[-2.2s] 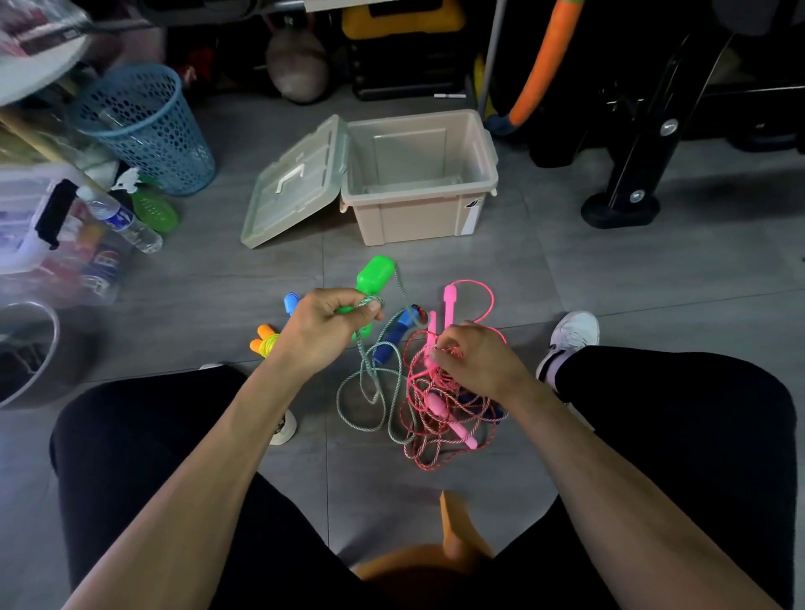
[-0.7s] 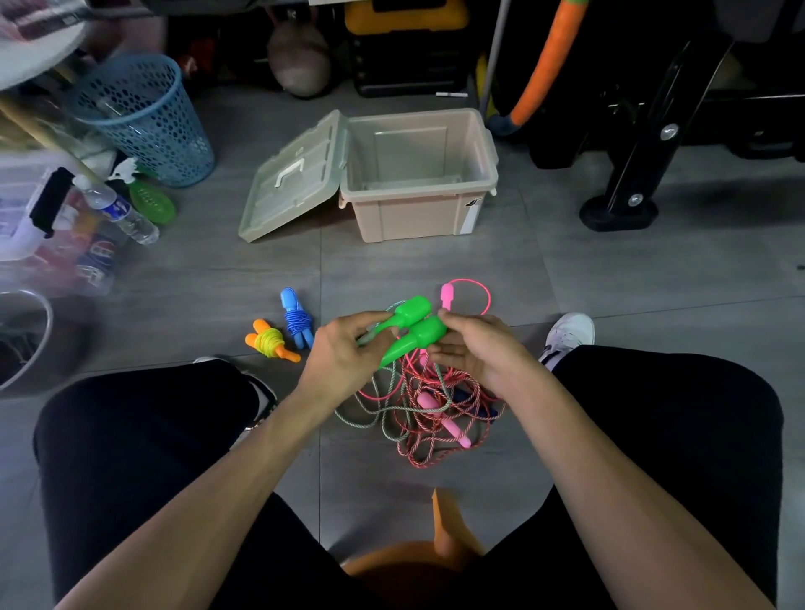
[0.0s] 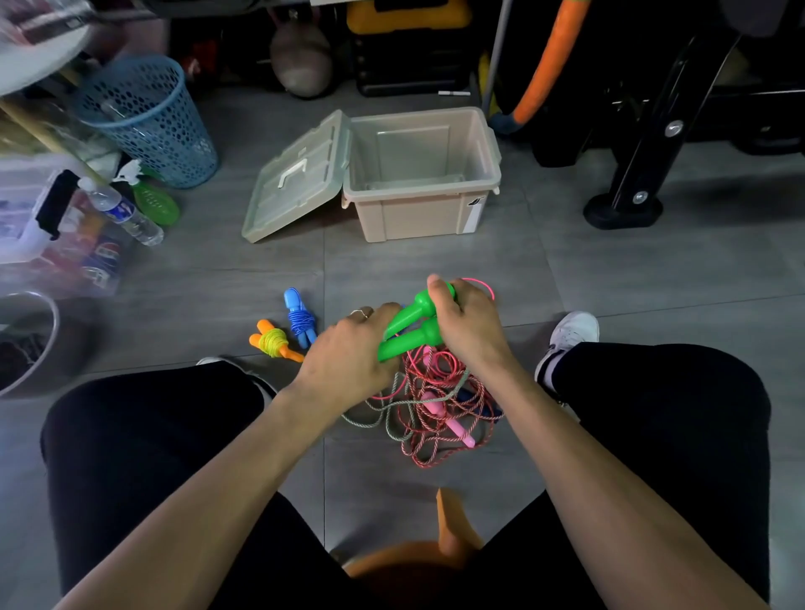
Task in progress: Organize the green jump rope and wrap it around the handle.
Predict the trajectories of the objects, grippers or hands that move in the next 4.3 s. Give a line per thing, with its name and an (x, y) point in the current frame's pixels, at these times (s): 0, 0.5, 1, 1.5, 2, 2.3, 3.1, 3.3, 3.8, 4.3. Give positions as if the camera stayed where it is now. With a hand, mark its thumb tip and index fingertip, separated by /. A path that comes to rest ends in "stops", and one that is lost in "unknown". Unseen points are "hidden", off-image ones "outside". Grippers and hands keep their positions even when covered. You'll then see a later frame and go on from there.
green jump rope: (413, 327) (378, 289) (309, 264) (345, 270) (368, 282) (340, 256) (368, 318) (381, 324) (378, 301) (338, 283)
left hand: (399, 354)/(398, 309) (381, 312)/(365, 328) (338, 277)/(330, 285) (356, 261)/(358, 291) (383, 275)/(366, 325) (353, 262)/(353, 297) (328, 328)/(327, 307) (333, 335)/(338, 310) (381, 323)/(357, 341) (359, 289)/(356, 317)
right hand: (433, 275)/(428, 307) (433, 254)/(420, 296) (404, 321)/(410, 333) (394, 369)/(390, 366) (432, 354)/(448, 369) (430, 371)/(440, 377) (414, 319)/(418, 331) (402, 291)/(411, 326) (457, 258)/(464, 306) (416, 347)/(400, 340)

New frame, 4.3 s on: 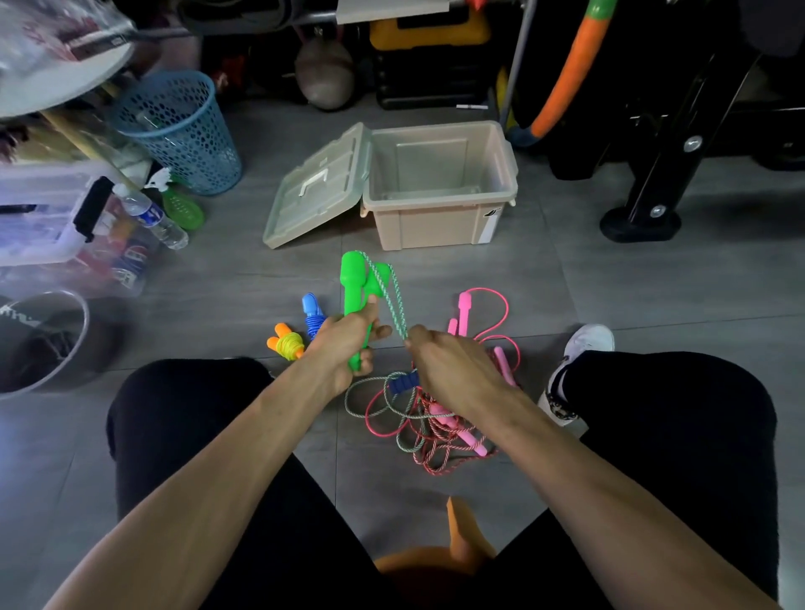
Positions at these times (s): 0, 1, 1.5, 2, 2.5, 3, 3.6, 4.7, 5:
green jump rope: (360, 289) (360, 285) (383, 290) (375, 290) (450, 359) (447, 387) (431, 344) (450, 379) (449, 383)
left hand: (379, 295)/(376, 323) (372, 318)/(352, 323) (404, 297)/(396, 315) (393, 281)/(372, 324) (475, 370)/(444, 381) (424, 389)/(423, 367) (415, 367)/(415, 350) (447, 391)/(424, 357) (432, 388)/(425, 368)
right hand: (433, 353)/(418, 346) (468, 351)/(460, 355) (432, 383)/(415, 375) (409, 393)/(418, 396) (461, 333)/(471, 343) (438, 358)/(456, 367) (470, 326)/(469, 332) (440, 341)/(458, 352) (425, 338)/(451, 355)

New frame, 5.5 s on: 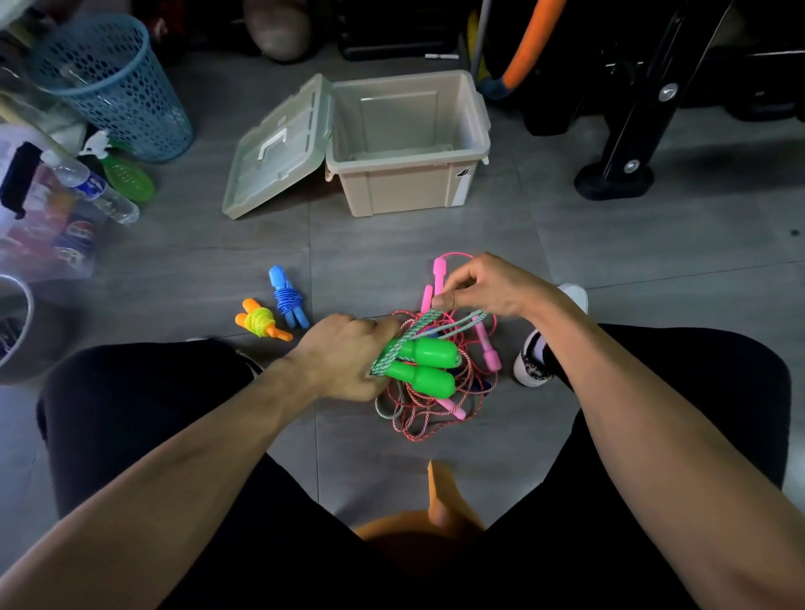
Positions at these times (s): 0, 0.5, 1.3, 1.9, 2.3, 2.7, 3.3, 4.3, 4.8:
green jump rope: (411, 361) (365, 272) (428, 354) (373, 282) (398, 318) (433, 364) (378, 291) (398, 293) (421, 352)
left hand: (380, 372)/(383, 333) (381, 313)/(369, 283) (414, 372)/(402, 328) (394, 310)/(374, 283) (383, 342)/(375, 305) (395, 373)/(428, 331) (380, 317)/(363, 299) (405, 319)/(384, 296) (392, 346)/(394, 324)
right hand: (429, 304)/(439, 308) (413, 322)/(419, 343) (429, 296)/(442, 304) (436, 307)/(450, 327) (412, 319)/(439, 331) (435, 313)/(458, 309) (419, 319)/(441, 337) (435, 330)/(449, 350) (420, 337)/(432, 331)

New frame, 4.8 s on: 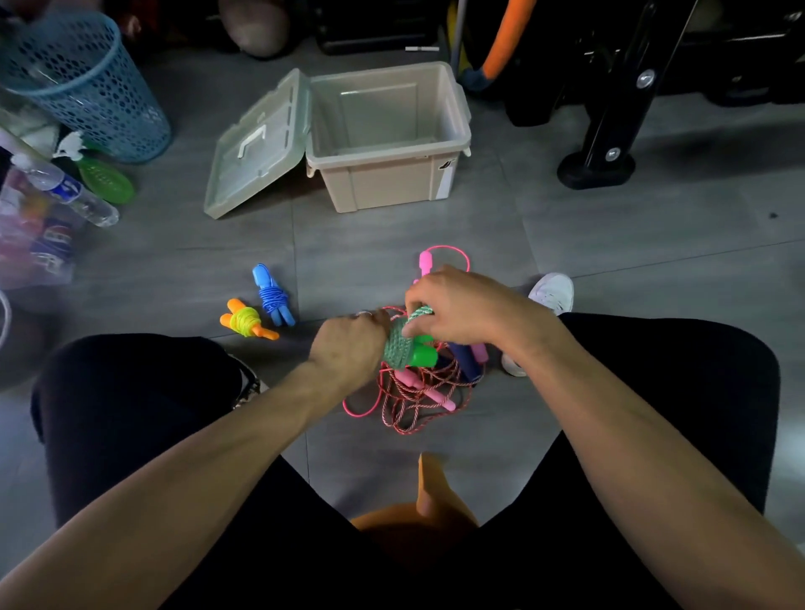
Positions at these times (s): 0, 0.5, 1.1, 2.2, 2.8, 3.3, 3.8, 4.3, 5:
green jump rope: (404, 345) (407, 351) (367, 292) (421, 323) (410, 330) (395, 313) (352, 272) (372, 266) (376, 246)
left hand: (375, 340)/(377, 318) (390, 358)/(397, 324) (370, 323)/(357, 316) (390, 337)/(389, 311) (420, 363)/(397, 320) (396, 347)/(379, 313) (359, 306)/(348, 294) (374, 300)/(351, 283) (393, 276)/(353, 242)
right hand: (401, 329)/(414, 323) (429, 302)/(458, 310) (418, 350)/(419, 354) (410, 281)/(434, 296) (406, 282)/(417, 290) (400, 286)/(417, 295) (388, 299)/(417, 325) (403, 276)/(391, 272) (396, 248)/(407, 234)

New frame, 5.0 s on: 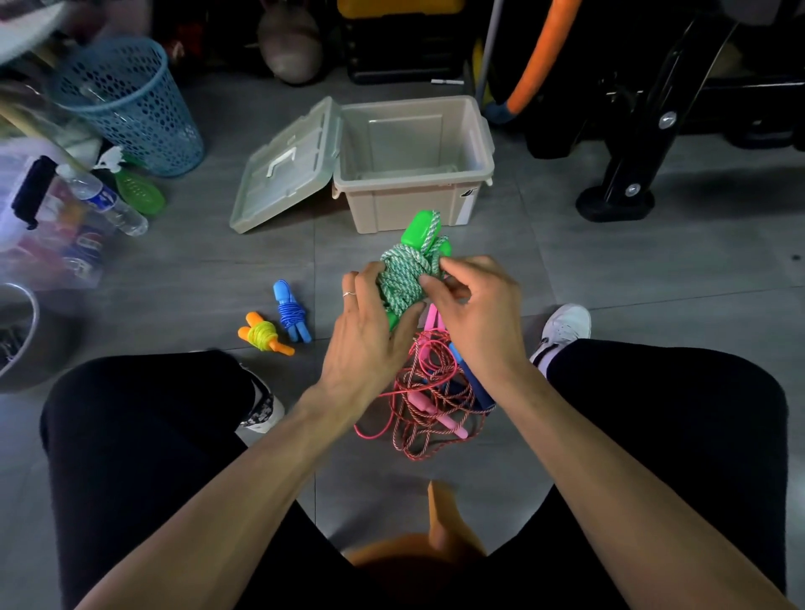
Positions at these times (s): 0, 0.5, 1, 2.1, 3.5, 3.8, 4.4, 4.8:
green jump rope: (406, 273) (414, 293) (405, 319) (404, 338) (402, 342) (399, 343) (416, 336) (419, 341)
left hand: (421, 303)/(384, 268) (389, 298)/(404, 264) (408, 304)/(410, 281) (398, 309)/(393, 304) (388, 305)/(396, 297) (384, 313)/(395, 307) (401, 306)/(408, 300) (412, 312)/(413, 307)
right hand: (426, 276)/(436, 263) (420, 290)/(429, 288) (420, 299)/(429, 295) (422, 321)/(408, 310) (417, 306)/(410, 302) (410, 320)/(421, 322) (430, 299)/(418, 307) (433, 302)/(431, 327)

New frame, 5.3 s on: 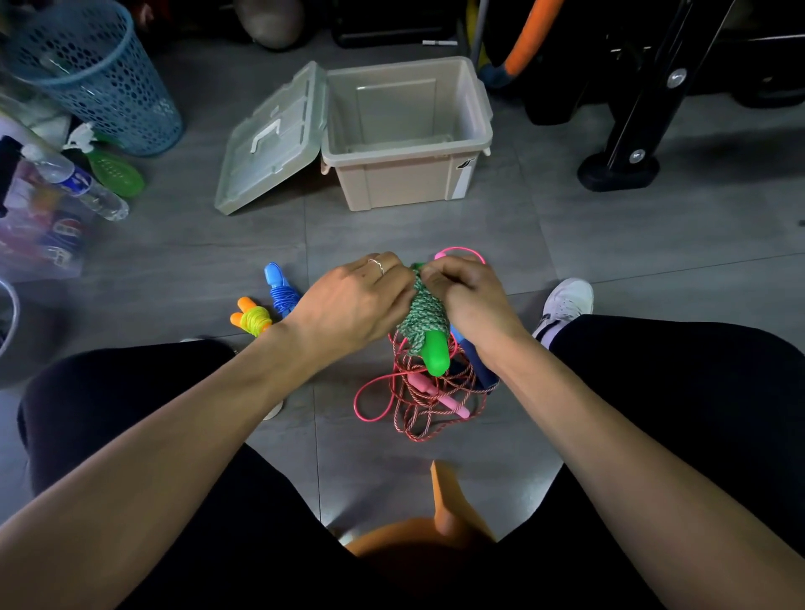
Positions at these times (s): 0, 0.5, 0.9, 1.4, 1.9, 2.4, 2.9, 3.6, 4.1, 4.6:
green jump rope: (424, 318) (426, 313) (428, 307) (420, 310) (398, 290) (399, 286) (400, 269) (388, 281) (369, 289) (356, 304)
left hand: (407, 286)/(396, 288) (407, 289)/(401, 291) (408, 295)/(408, 272) (396, 291)/(395, 287) (382, 274)/(381, 264) (379, 266)/(389, 257) (380, 258)/(394, 252) (391, 249)/(396, 260) (377, 250)/(373, 283) (361, 281)/(365, 281)
right hand: (422, 272)/(416, 278) (427, 264)/(418, 270) (425, 266)/(419, 263) (412, 265)/(424, 260) (406, 274)/(398, 265) (395, 271)/(405, 270) (389, 263)/(408, 258) (406, 267)/(408, 262) (390, 273)/(398, 292) (374, 299)/(387, 311)

